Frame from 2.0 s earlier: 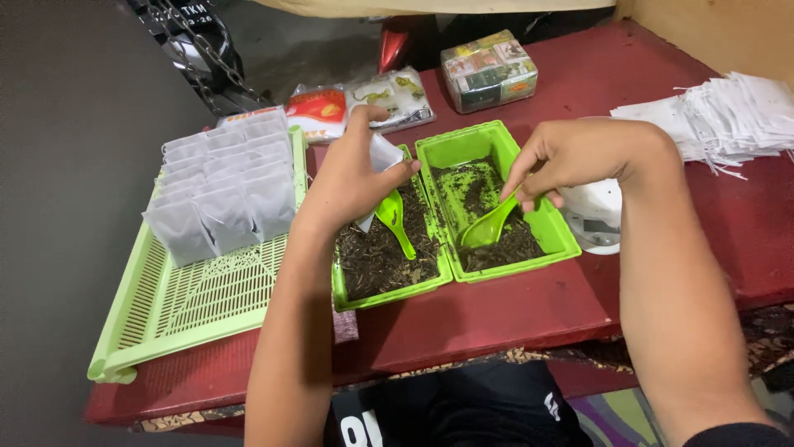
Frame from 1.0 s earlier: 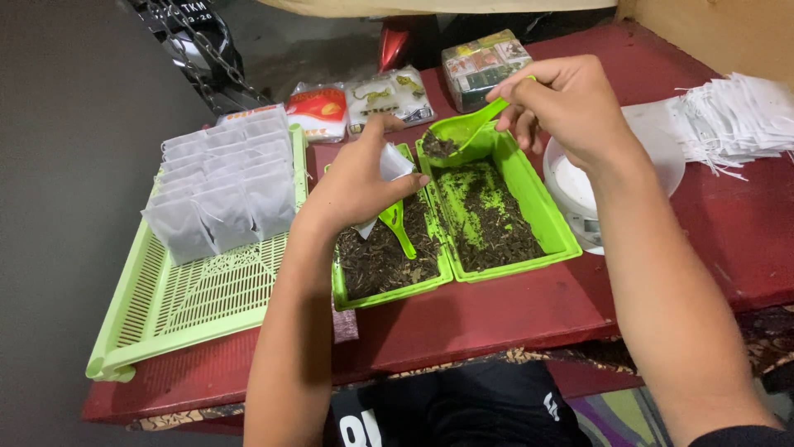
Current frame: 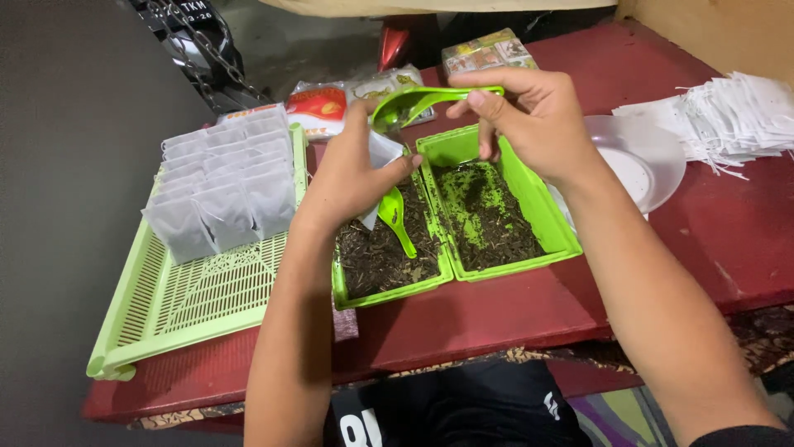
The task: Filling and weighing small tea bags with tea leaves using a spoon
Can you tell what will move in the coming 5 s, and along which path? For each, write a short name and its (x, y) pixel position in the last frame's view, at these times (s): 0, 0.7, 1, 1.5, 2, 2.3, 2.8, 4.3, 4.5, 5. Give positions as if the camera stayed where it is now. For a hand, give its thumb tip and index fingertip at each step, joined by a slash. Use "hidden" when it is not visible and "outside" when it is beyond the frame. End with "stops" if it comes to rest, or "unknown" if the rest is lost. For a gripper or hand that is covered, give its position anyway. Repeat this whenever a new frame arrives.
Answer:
green plastic spoon: (427, 98) (511, 193) (510, 173) (515, 215) (475, 205) (481, 175) (478, 135) (448, 85) (481, 110) (495, 180)
white drawstring tea bag: (385, 161) (383, 158) (383, 160) (383, 160) (380, 159) (381, 162) (397, 178) (383, 162) stops
left hand: (420, 157)/(385, 105) (415, 159)/(387, 111) (415, 160)/(389, 113) (417, 160)/(391, 105) (414, 158)/(387, 104) (412, 160)/(387, 106) (428, 191)/(406, 136) (418, 156)/(384, 105) (414, 154)/(385, 106) (413, 149)/(390, 88)
right hand: (470, 96)/(454, 77) (510, 164)/(511, 183) (509, 145)/(506, 155) (484, 194)/(490, 189) (461, 182)/(462, 196) (480, 143)/(482, 161) (488, 90)/(487, 111) (493, 71)/(479, 66) (510, 56)/(505, 70) (494, 142)/(491, 150)

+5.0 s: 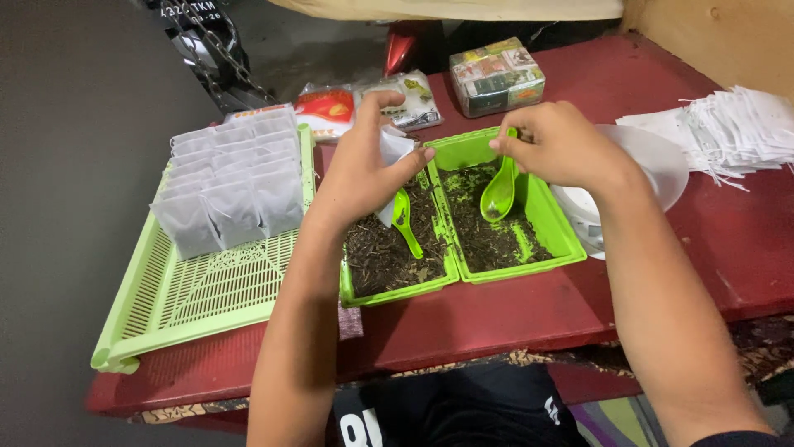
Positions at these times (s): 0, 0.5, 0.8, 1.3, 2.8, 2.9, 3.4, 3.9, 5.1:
green plastic spoon: (502, 183) (485, 200) (496, 221) (488, 166) (489, 171) (489, 192) (527, 197) (492, 217) (458, 114)
white drawstring tea bag: (395, 159) (393, 156) (394, 156) (405, 173) (398, 163) (396, 162) (396, 161) (397, 161) (409, 172)
left hand: (424, 149)/(403, 90) (424, 151)/(404, 91) (427, 153)/(404, 94) (441, 179)/(418, 120) (436, 151)/(405, 93) (436, 152)/(405, 93) (435, 151)/(404, 93) (436, 151)/(405, 93) (443, 171)/(421, 112)
right hand: (502, 145)/(499, 153) (509, 173)/(495, 183) (501, 190)/(489, 203) (505, 125)/(497, 143) (506, 152)/(498, 158) (508, 166)/(493, 169) (542, 162)/(535, 177) (477, 182)/(487, 202) (492, 88)/(483, 94)

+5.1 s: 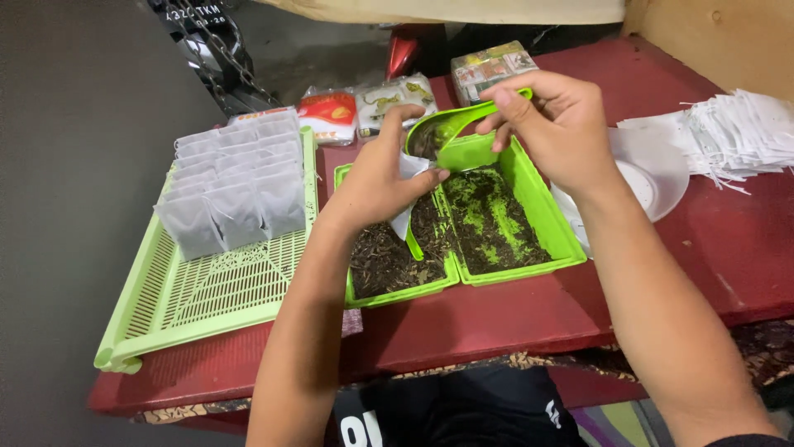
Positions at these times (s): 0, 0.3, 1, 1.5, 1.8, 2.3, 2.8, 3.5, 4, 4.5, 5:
green plastic spoon: (459, 118) (455, 100) (518, 228) (513, 236) stops
white drawstring tea bag: (411, 175) (409, 171) (405, 165) (420, 166) (442, 176) (462, 165) (458, 169) (452, 162) (444, 152) (449, 149) (442, 147)
left hand: (444, 174)/(423, 116) (443, 167)/(417, 107) (435, 152)/(413, 90) (443, 190)/(420, 95) (442, 175)/(432, 99) (434, 149)/(432, 146) (441, 152)/(433, 151) (436, 139)/(432, 144) (430, 131)/(428, 132) (440, 145)/(439, 142) (460, 184)/(446, 123)
right hand: (492, 92)/(483, 98) (500, 90)/(486, 79) (511, 173)/(535, 178) (440, 173)/(429, 161) (462, 144)/(444, 145) (479, 133)/(476, 87) (471, 141)/(474, 95) (477, 132)/(461, 124) (466, 151)/(458, 123) (460, 146)/(453, 140) (459, 153)/(460, 148)

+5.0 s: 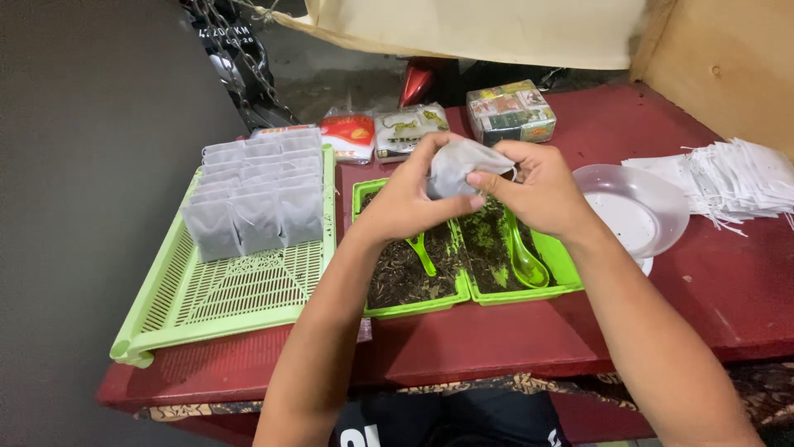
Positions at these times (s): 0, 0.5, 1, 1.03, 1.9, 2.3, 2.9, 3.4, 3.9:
green plastic spoon: (522, 257) (522, 257) (543, 253) (545, 251) (520, 271) (525, 272) (531, 195) (519, 171) (463, 149)
white drawstring tea bag: (462, 170) (453, 165) (460, 173) (460, 173) (456, 171) (458, 170) (458, 178) (465, 190) (454, 182)
left hand: (477, 204)/(466, 149) (465, 211)/(460, 169) (472, 203)/(474, 177) (472, 202)/(474, 177) (466, 198)/(459, 183) (467, 196)/(459, 183) (456, 205)/(457, 176) (458, 218)/(465, 183) (474, 203)/(459, 170)
right hand: (475, 176)/(477, 173) (516, 232)/(505, 220) (547, 235)/(553, 231) (549, 234)/(553, 233) (551, 274)/(519, 264) (543, 252)/(527, 266) (571, 167)/(549, 192) (549, 142)/(527, 169) (450, 136)/(454, 143)

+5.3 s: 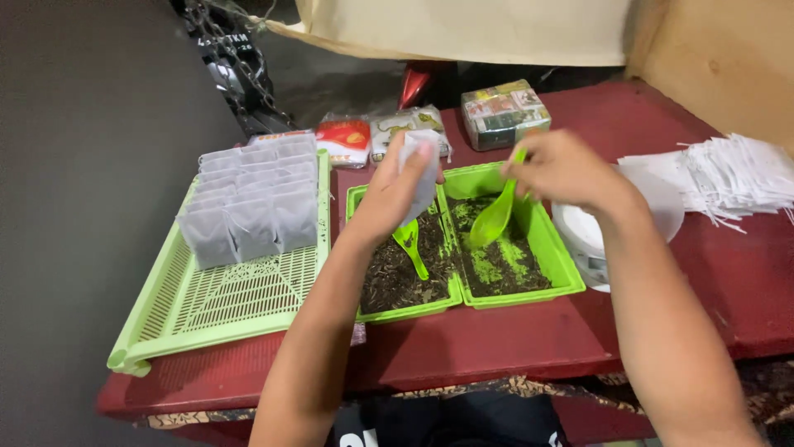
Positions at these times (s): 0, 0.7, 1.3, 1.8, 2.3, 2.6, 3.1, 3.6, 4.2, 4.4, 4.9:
green plastic spoon: (500, 207) (497, 244) stops
white drawstring tea bag: (419, 174) (422, 196) (437, 174) (442, 180) (441, 177) (443, 182) (453, 168) (444, 172) (450, 165) (443, 169) (444, 167)
left hand: (423, 148)/(436, 144) (405, 152)/(436, 103) (434, 161)/(423, 167) (442, 163)/(435, 170) (448, 173)/(443, 167) (447, 168)/(445, 169) (458, 175)/(450, 164) (454, 175)/(451, 174) (460, 190)/(453, 163) (452, 187)/(452, 167) (454, 175)/(449, 171)
right hand: (511, 169)/(507, 177) (446, 188)/(433, 173) (449, 170)/(450, 170) (451, 169)/(447, 169) (458, 161)/(454, 163) (459, 157)/(452, 161) (478, 142)/(468, 142) (471, 152)/(465, 148) (473, 150)/(471, 150) (465, 152)/(463, 150) (453, 169)/(471, 173)

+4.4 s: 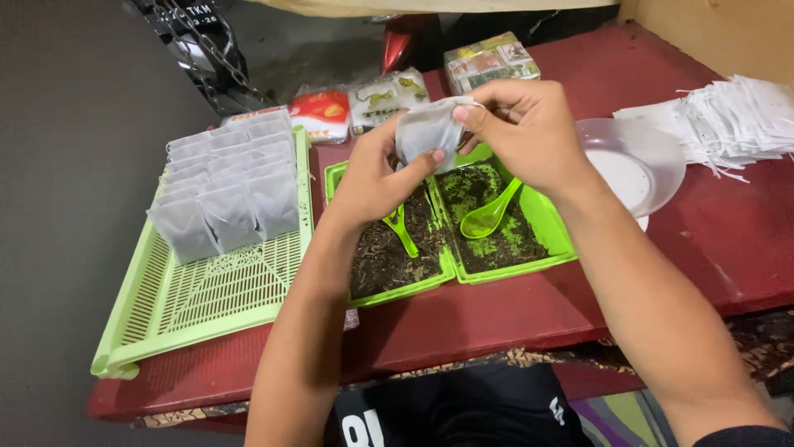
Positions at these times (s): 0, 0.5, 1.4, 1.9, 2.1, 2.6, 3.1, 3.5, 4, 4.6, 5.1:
white drawstring tea bag: (429, 134) (430, 132) (433, 136) (456, 163) (474, 151) (685, 124) (645, 145) (645, 144) (645, 144) (645, 150) (629, 165)
left hand: (440, 154)/(439, 132) (441, 140)/(435, 136) (458, 173)/(437, 124) (435, 138)/(424, 156) (439, 136)/(433, 150) (699, 84)/(679, 88) (619, 105)/(618, 104) (605, 107)/(613, 112) (632, 173)/(627, 177) (609, 160)/(607, 153) (601, 164)/(622, 142)
right hand: (452, 113)/(450, 111) (441, 134)/(460, 137) (445, 135)/(455, 138) (472, 148)/(475, 150) (497, 127)/(501, 127) (721, 81)/(725, 77) (697, 114)/(701, 112) (696, 293)/(658, 250) (660, 273)/(635, 253) (668, 204)/(651, 205) (636, 196)/(631, 205)

